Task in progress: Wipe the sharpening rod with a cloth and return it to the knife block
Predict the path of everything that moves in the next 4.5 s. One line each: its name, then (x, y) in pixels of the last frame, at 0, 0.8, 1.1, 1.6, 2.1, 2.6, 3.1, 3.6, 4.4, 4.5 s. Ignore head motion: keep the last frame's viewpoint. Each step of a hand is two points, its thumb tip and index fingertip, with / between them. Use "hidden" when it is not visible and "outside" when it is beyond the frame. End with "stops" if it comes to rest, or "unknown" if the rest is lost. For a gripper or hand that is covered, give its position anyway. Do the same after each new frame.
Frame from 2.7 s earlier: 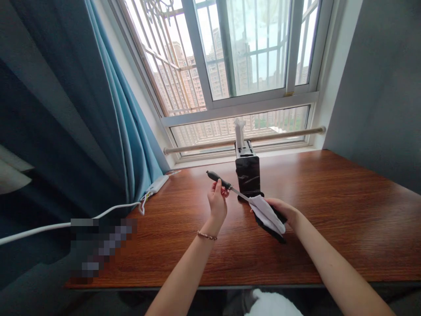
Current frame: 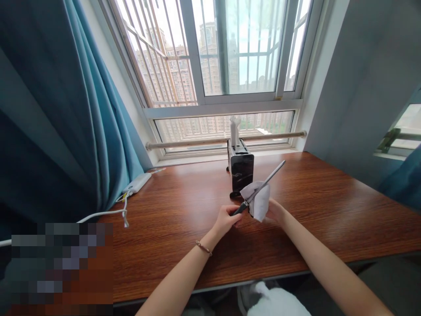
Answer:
black-handled sharpening rod: (258, 190) (257, 190) (258, 193) (261, 198) (258, 200) (260, 200) (257, 200) (255, 199) (257, 194) (257, 194)
white and black cloth: (257, 198) (257, 198) (261, 195) (280, 183) (284, 184) (285, 184) (285, 182) (275, 186) (255, 201) (255, 200)
right hand: (254, 198)/(251, 198) (254, 194)/(253, 195) (259, 192)/(259, 189) (280, 182)/(280, 182) (285, 182)/(285, 180) (288, 182)/(287, 180) (286, 180)/(285, 180) (273, 185)/(273, 183) (253, 197)/(249, 195) (252, 197)/(249, 194)

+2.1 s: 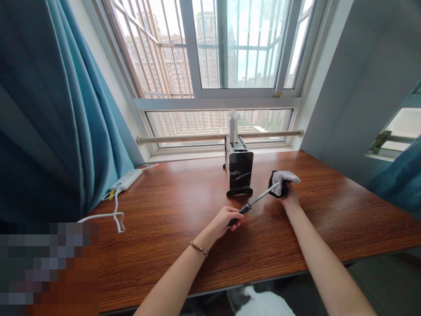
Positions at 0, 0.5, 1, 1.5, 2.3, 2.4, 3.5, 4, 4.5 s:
white and black cloth: (282, 183) (284, 183) (284, 181) (274, 185) (254, 201) (254, 200) hidden (265, 188) (254, 202)
right hand: (284, 181)/(283, 179) (286, 181)/(286, 179) (285, 179)/(284, 178) (272, 184)/(272, 182) (252, 196)/(248, 195) (251, 197)/(247, 194) unknown

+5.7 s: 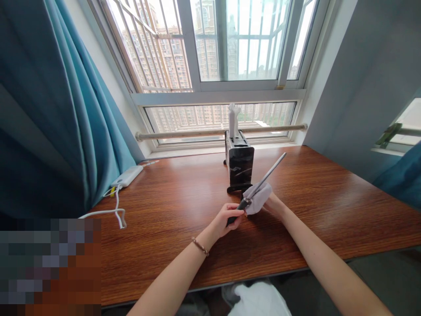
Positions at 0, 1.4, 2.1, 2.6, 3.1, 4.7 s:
black-handled sharpening rod: (257, 188) (265, 190) (267, 193) (258, 188) (258, 182) (264, 191)
right hand: (251, 191)/(246, 194) (249, 197)/(249, 199) (252, 197)/(249, 198) (251, 202)/(250, 201) (252, 198)/(250, 199) unknown

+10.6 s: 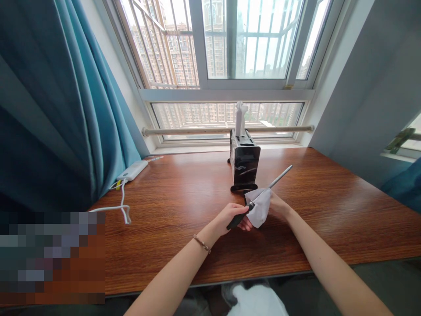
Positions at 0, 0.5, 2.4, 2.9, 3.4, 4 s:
white and black cloth: (259, 207) (258, 207) (289, 177) (291, 178) (293, 180) (270, 187)
right hand: (256, 201)/(252, 200) (254, 199)/(251, 200) (292, 176)/(290, 174) unknown

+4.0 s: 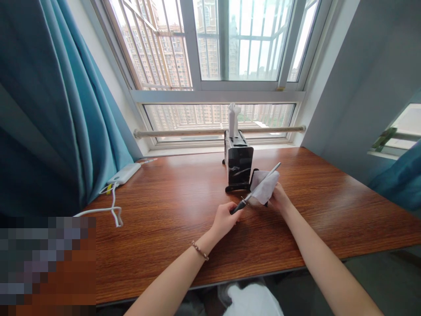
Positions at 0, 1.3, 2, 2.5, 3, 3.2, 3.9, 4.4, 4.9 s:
black-handled sharpening rod: (255, 190) (258, 186) (259, 188) (262, 187) (259, 186) (249, 176) (251, 180) (245, 173) (246, 173)
white and black cloth: (263, 187) (252, 203) (253, 203) (252, 202) (256, 192) (257, 191) (255, 197) (256, 196) (265, 199)
left hand: (242, 210)/(240, 214) (245, 209)/(242, 215) (245, 211)/(242, 216) (246, 211)/(242, 218) (244, 212)/(242, 215) (238, 206)/(237, 211) (240, 206)/(238, 212) (236, 203)/(234, 209) (237, 203)/(235, 210)
right hand: (263, 183)/(262, 181) (250, 197)/(246, 197) (249, 197)/(244, 197) (250, 195)/(245, 196) (256, 185)/(250, 187) (258, 185)/(253, 184) (256, 188)/(249, 189) (270, 181)/(270, 181) (274, 184)/(273, 179)

